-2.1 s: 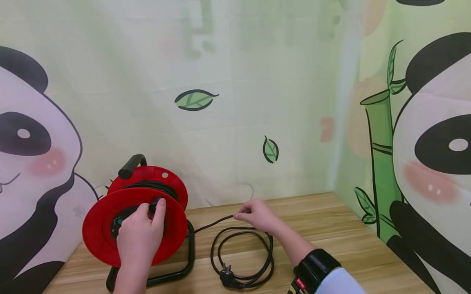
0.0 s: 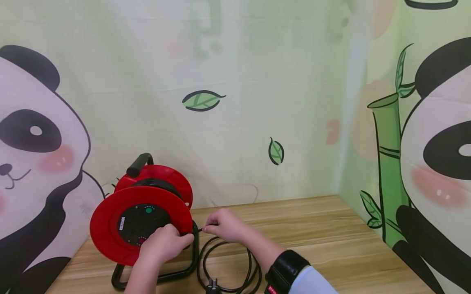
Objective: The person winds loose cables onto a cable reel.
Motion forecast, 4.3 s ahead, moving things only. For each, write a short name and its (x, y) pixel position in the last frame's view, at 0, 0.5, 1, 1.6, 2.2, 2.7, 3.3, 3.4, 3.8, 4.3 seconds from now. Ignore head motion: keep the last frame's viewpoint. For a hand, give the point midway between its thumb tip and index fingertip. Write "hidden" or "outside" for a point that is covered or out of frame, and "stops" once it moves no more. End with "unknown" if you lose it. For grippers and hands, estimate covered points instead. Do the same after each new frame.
black power cable with plug: (230, 243) (231, 241) (243, 237) (281, 234) (293, 231) (292, 232) (283, 234) (282, 235) (275, 236) (267, 239)
left hand: (186, 236) (186, 237) (186, 237) (186, 238) (186, 238) (185, 241) (179, 250) (177, 251) (167, 257) (152, 258)
right hand: (205, 225) (214, 225) (233, 219) (275, 204) (282, 200) (279, 201) (266, 203) (264, 204) (255, 205) (245, 206)

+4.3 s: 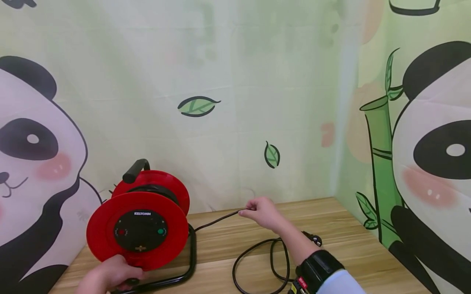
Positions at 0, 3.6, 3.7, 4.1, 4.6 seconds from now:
right hand: (242, 210) (266, 214) (265, 214) (255, 213) (233, 211)

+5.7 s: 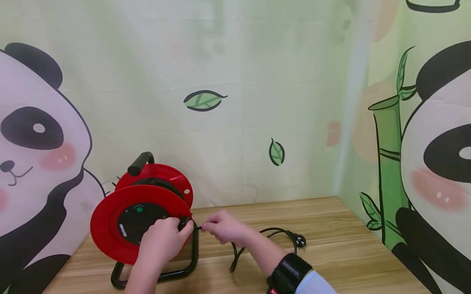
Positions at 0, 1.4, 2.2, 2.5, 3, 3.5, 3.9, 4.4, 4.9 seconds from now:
black power cable with plug: (241, 250) (283, 204) (287, 201) (280, 202) (266, 206) (254, 231) (250, 231) (238, 234) (223, 242)
left hand: (188, 225) (186, 240) (185, 244) (180, 250) (167, 257) (150, 258) (137, 256) (118, 244) unknown
right hand: (202, 222) (291, 201) (287, 199) (278, 201) (264, 203) (250, 205) (242, 208) (224, 215) (210, 223)

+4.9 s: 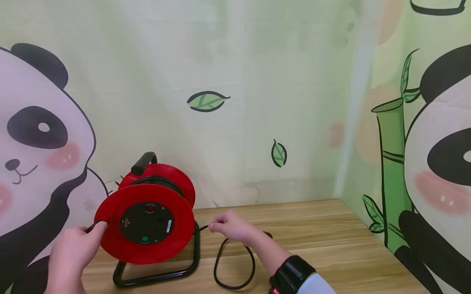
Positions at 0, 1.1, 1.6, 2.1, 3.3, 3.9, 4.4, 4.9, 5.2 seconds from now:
black power cable with plug: (225, 243) (252, 233) (266, 212) (282, 211) (261, 207) (240, 212) (257, 244) (241, 268) (240, 268)
right hand: (212, 224) (246, 217) (276, 212) (290, 207) (262, 205) (239, 208) (223, 215) (206, 221) (206, 223)

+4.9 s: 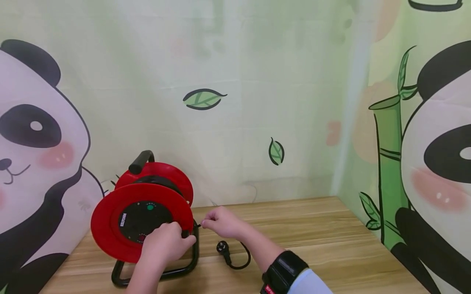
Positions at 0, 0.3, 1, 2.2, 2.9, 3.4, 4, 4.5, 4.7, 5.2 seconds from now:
black power cable with plug: (238, 266) (237, 267) (240, 216) (259, 216) (244, 207) (234, 209) (225, 219) (215, 222) (210, 226) (201, 233)
left hand: (188, 236) (187, 237) (187, 240) (187, 239) (176, 250) (161, 255) (138, 255) (121, 248) (115, 244) (105, 217)
right hand: (203, 220) (203, 222) (245, 214) (278, 211) (258, 204) (243, 206) (228, 215) (216, 220) (210, 223) (196, 232)

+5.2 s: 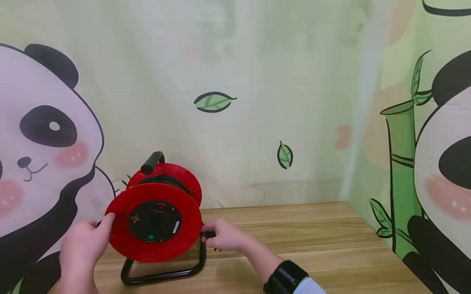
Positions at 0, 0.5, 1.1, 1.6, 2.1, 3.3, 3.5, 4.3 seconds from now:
black power cable with plug: (209, 234) (208, 241) (201, 247) (181, 261) (159, 266) hidden hidden (119, 192)
left hand: (117, 215) (119, 209) (124, 206) (136, 201) (158, 195) (195, 219) (196, 227) (184, 250)
right hand: (204, 233) (201, 238) (202, 241) (223, 219) (262, 221) (288, 227) stops

